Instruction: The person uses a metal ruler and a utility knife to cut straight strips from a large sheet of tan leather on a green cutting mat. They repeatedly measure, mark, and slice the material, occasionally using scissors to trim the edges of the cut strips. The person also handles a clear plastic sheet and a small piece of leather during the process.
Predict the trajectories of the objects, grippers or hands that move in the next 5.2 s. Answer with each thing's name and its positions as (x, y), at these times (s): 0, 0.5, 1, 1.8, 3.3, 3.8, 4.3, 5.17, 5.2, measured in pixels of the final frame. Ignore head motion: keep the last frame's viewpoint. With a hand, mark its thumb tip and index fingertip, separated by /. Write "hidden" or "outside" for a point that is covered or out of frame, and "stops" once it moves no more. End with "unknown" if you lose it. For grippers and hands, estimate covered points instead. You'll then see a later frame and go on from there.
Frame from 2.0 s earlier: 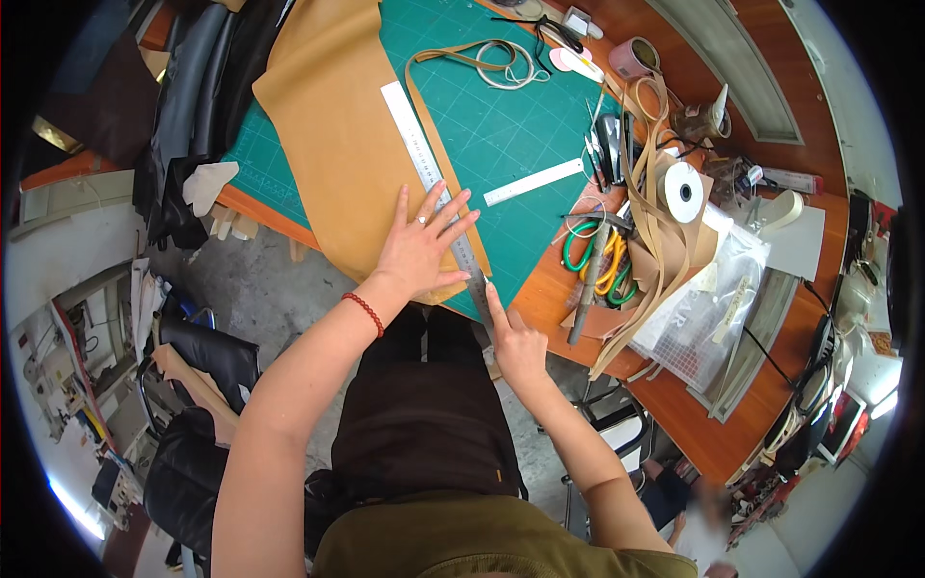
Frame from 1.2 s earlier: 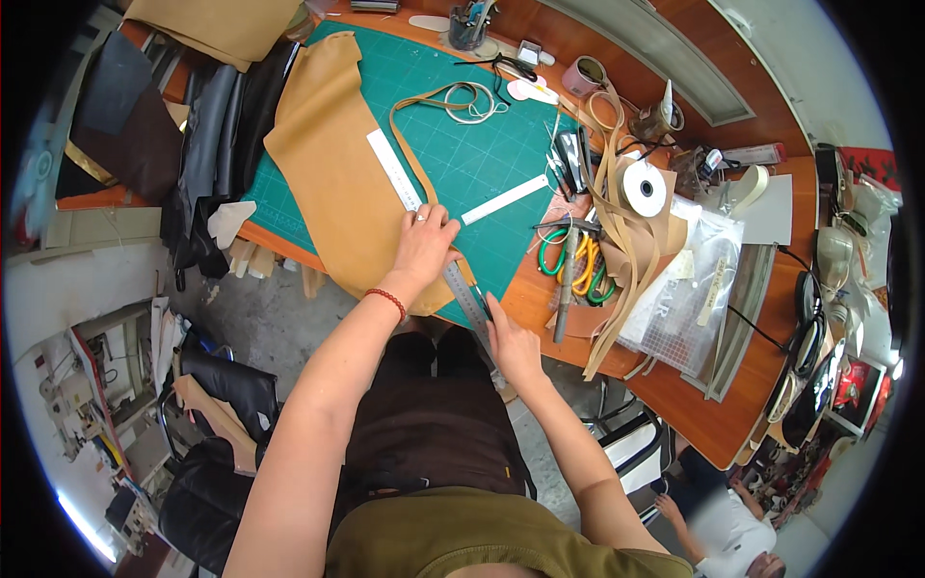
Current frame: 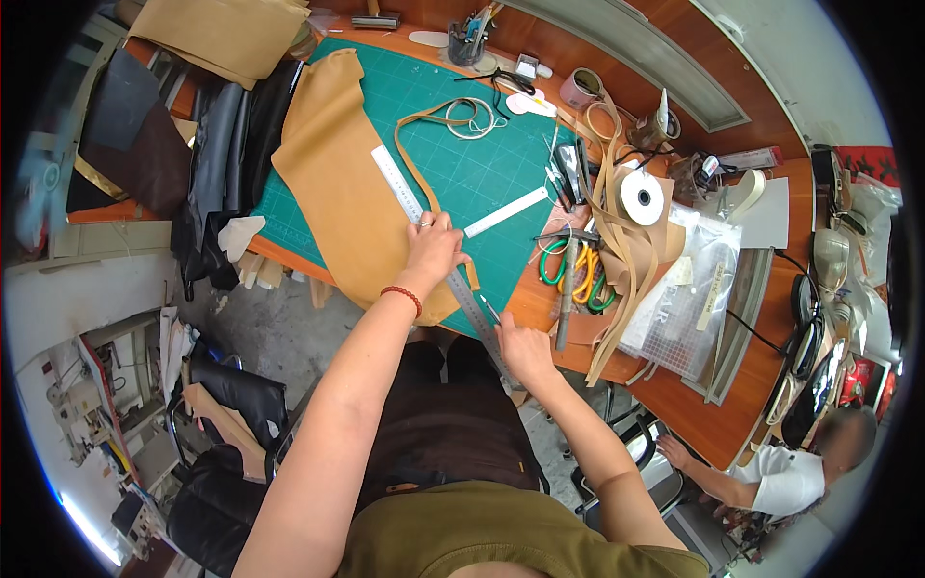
large tan leather sheet: (347, 192) (347, 192) (347, 192) (347, 192) (360, 199) (378, 203) (378, 185) (369, 179) (368, 180)
long metal ruler: (438, 260) (438, 260) (438, 260) (438, 260) (488, 243) (499, 184) (490, 199) stops
dark utility knife: (490, 312) (489, 318) (557, 316) (622, 423) (558, 333) (549, 276) (454, 291) stops
narrow tan leather strip: (410, 165) (411, 166) (415, 154) (542, 367) hidden hidden hidden hidden hidden
left hand: (465, 263)/(453, 255) (464, 263)/(452, 255) (499, 218)/(488, 216) (448, 276)/(432, 273) (384, 245)/(353, 212) (403, 269)/(390, 248) (402, 85)/(388, 86) (378, 106)/(377, 92) (376, 109)/(375, 93)
right hand: (496, 329)/(507, 326) (498, 329)/(500, 324) (550, 329)/(555, 327) (605, 422)/(602, 428) (524, 365)/(537, 360) (523, 293)/(547, 274) (459, 298)/(461, 272) stops

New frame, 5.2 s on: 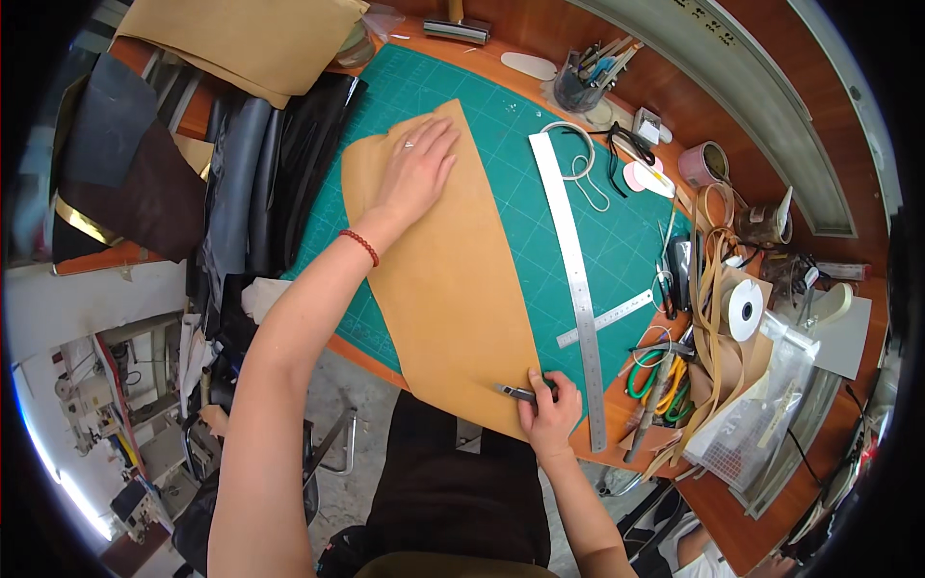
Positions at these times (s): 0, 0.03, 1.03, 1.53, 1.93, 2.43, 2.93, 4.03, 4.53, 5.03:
large tan leather sheet: (448, 275) (448, 275) (428, 272) stops
long metal ruler: (577, 279) (577, 279) (574, 280) (483, 262) (483, 264) (479, 260) (477, 256) (465, 232) stops
short metal ruler: (606, 318) (606, 318) (606, 318) (606, 318) (606, 318) (606, 318) (600, 323) (485, 102) (486, 103) (488, 92)
dark utility knife: (522, 394) (522, 395) (611, 379) (533, 327) (532, 328) (526, 368) (621, 318) (501, 96) (499, 100) (500, 78)
left hand: (455, 150)/(454, 130) (451, 154)/(451, 130) (438, 151)/(433, 121) (431, 147)/(435, 118) (429, 145)/(435, 122) unknown
right hand: (528, 396)/(535, 372) (528, 398)/(534, 372) (572, 370)/(586, 366) (499, 331)/(506, 327) (504, 332)/(508, 330) (509, 372)/(526, 363) (623, 331)/(621, 311) (512, 107)/(501, 93) (514, 111)/(500, 96) (510, 92)/(501, 79)

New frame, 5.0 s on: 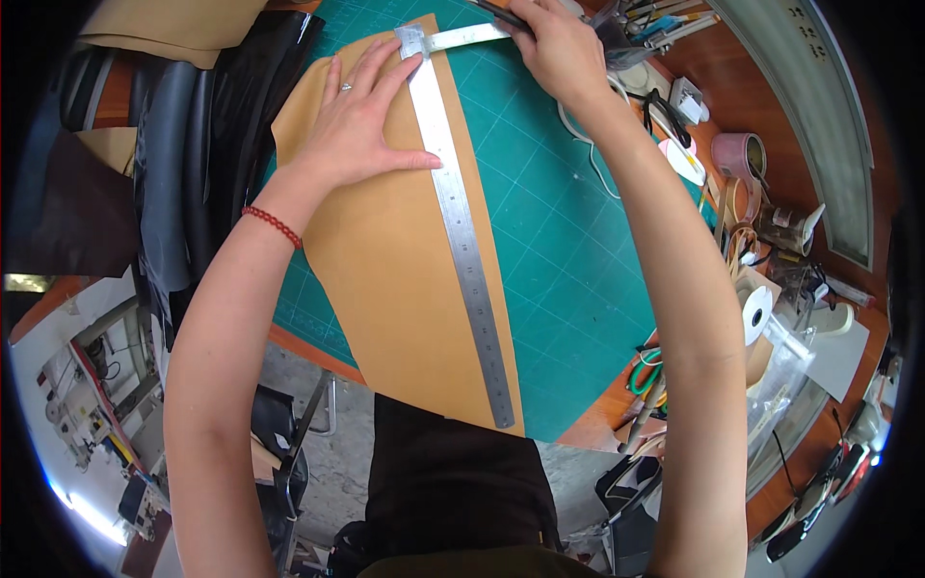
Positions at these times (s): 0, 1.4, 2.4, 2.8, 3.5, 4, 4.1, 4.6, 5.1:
short metal ruler: (488, 32) (548, 312) (548, 311) (549, 311) (613, 296) stops
dark utility knife: (504, 14) (568, 314) (568, 311) (567, 313) (437, 29) (432, 30) (429, 34) (474, 213) (481, 212)
left hand: (426, 164)/(412, 57) (401, 147)/(389, 26) unknown
right hand: (517, 33)/(507, 15) (571, 311)/(566, 299) (572, 310)/(567, 299) (573, 312)/(568, 300) (461, 81)/(453, 26) (454, 67)/(443, 20) (450, 74)/(442, 24) (500, 267)/(493, 201) (507, 269)/(497, 204)

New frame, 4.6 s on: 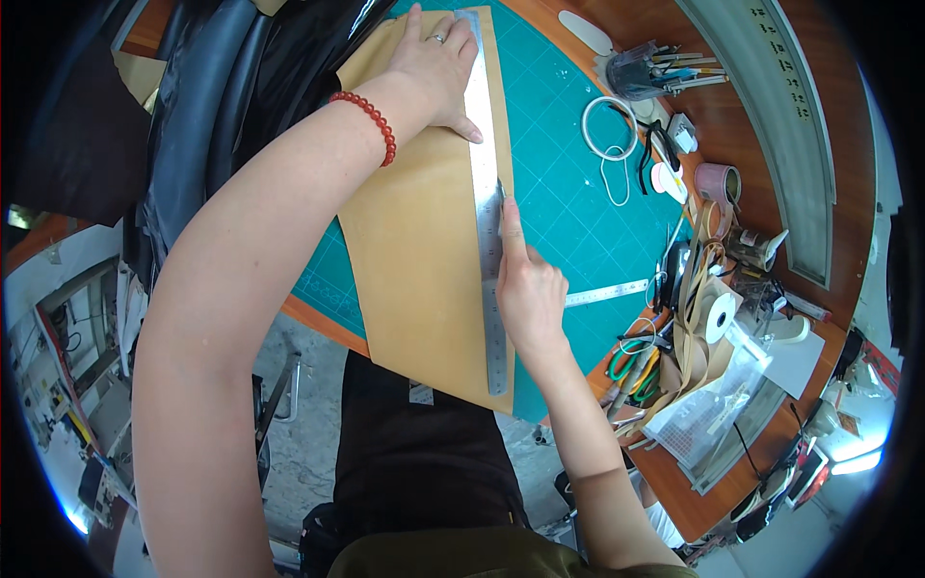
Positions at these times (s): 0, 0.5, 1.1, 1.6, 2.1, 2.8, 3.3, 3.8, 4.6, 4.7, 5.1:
dark utility knife: (503, 202) (507, 203) (506, 303) (501, 301) (533, 356) (555, 340) stops
hammer with dark head: (633, 379) (633, 379) (633, 379) (633, 379) (633, 379) (633, 379) (633, 379) (633, 379) (630, 360) (619, 366) (599, 374)
left hand: (467, 133)/(473, 36) (484, 212)/(502, 117) (483, 205)/(504, 119) (481, 271)/(510, 182) (486, 294)/(505, 214) (445, 197)/(457, 137) (416, 216)/(425, 136) (417, 227)/(441, 149) (414, 231)/(443, 150) (410, 231)/(443, 147) (416, 232)/(442, 158)
right hand: (513, 254)/(518, 195) (518, 257)/(519, 199) (512, 343)/(514, 292) (505, 343)/(507, 298) (518, 371)/(532, 350) (520, 386)/(534, 377) (604, 379)/(623, 376) (547, 351)/(554, 351) (595, 371)/(616, 362) (589, 373)/(608, 364) (604, 359)/(628, 357)

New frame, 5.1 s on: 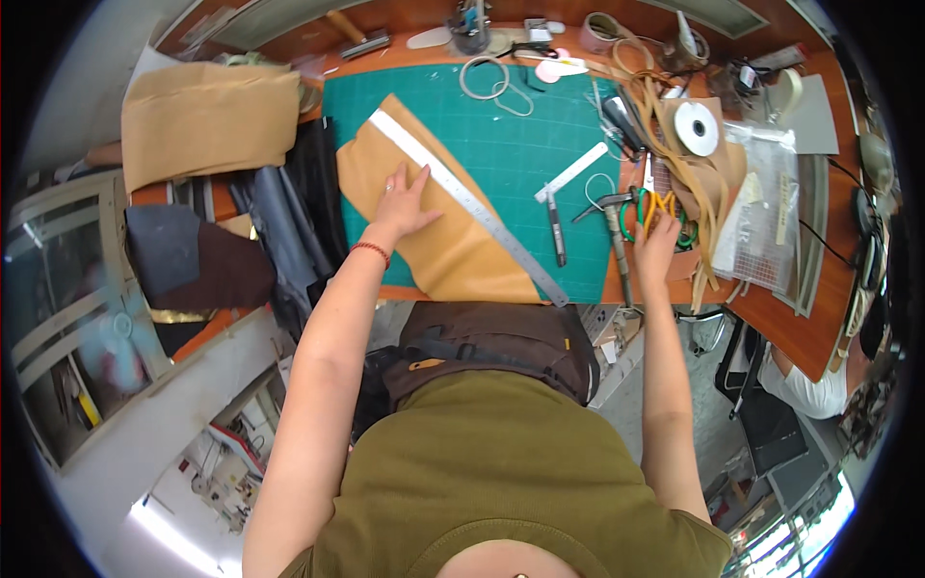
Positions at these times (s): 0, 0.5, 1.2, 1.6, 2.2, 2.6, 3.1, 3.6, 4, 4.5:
large tan leather sheet: (438, 224) (438, 224) (438, 224) (438, 224) (438, 224) (449, 224) (443, 239) (441, 244) (441, 247) (425, 218)
long metal ruler: (471, 202) (471, 202) (471, 202) (460, 186) (531, 148) (519, 148) stops
large scissors with green and yellow handles: (647, 202) (659, 207) (486, 201) (482, 208) (559, 176) (476, 195) (481, 218) (478, 221) (477, 228) (543, 197)
left hand: (436, 215)/(423, 166) (419, 234)/(408, 195) (402, 149)/(395, 135) (390, 120)/(379, 111) (410, 121)/(403, 120) (423, 149)/(418, 160) (431, 176)/(423, 188) (439, 184)/(435, 196) (440, 196)/(434, 207) (352, 120)/(346, 118)
right hand: (637, 227)/(655, 214) (660, 223)/(676, 208) (501, 217)/(512, 199) (494, 226)/(504, 207) (560, 197)/(570, 181) (471, 214)/(493, 208) (478, 244)/(501, 243) (475, 249)/(496, 251) (471, 258)/(497, 256) (540, 219)/(561, 209)

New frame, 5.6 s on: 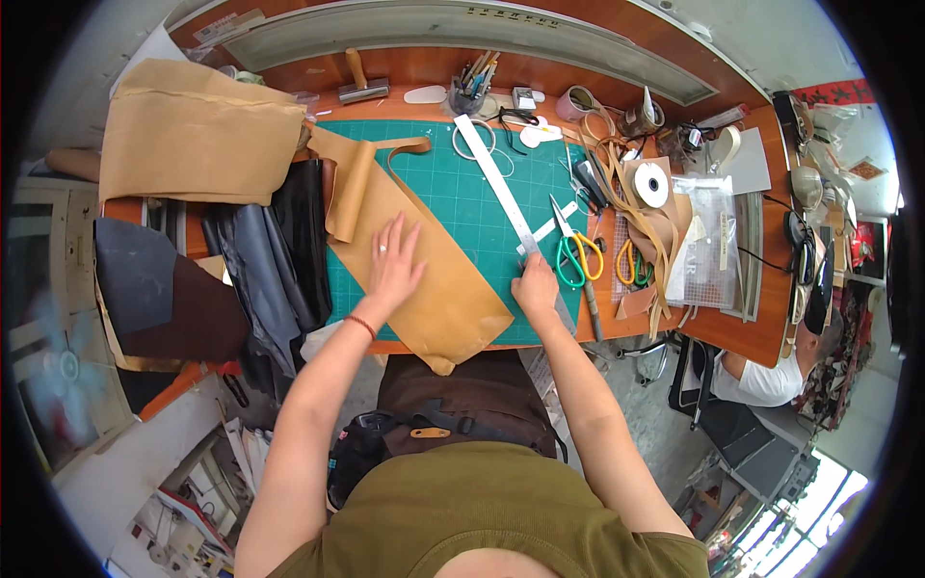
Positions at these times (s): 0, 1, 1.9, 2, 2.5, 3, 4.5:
long metal ruler: (520, 224) (513, 253) (473, 284) stops
short metal ruler: (548, 228) (548, 228) (548, 228) (548, 228) (548, 228) (548, 228) (458, 189)
dark utility knife: (528, 267) (567, 328) (554, 351) (556, 350) (545, 352) (583, 261) (477, 184)
left hand: (426, 267)/(418, 224) (421, 237)/(400, 217) (419, 233)/(407, 215) (421, 234)/(407, 216) (421, 233)/(409, 213) (417, 232)/(407, 212) (451, 264)/(411, 213)
right hand: (524, 275)/(529, 263) (549, 326)/(548, 313) (536, 353)/(533, 341) (538, 352)/(535, 341) (531, 361)/(536, 332) (574, 270)/(586, 249) (471, 182)/(471, 176)

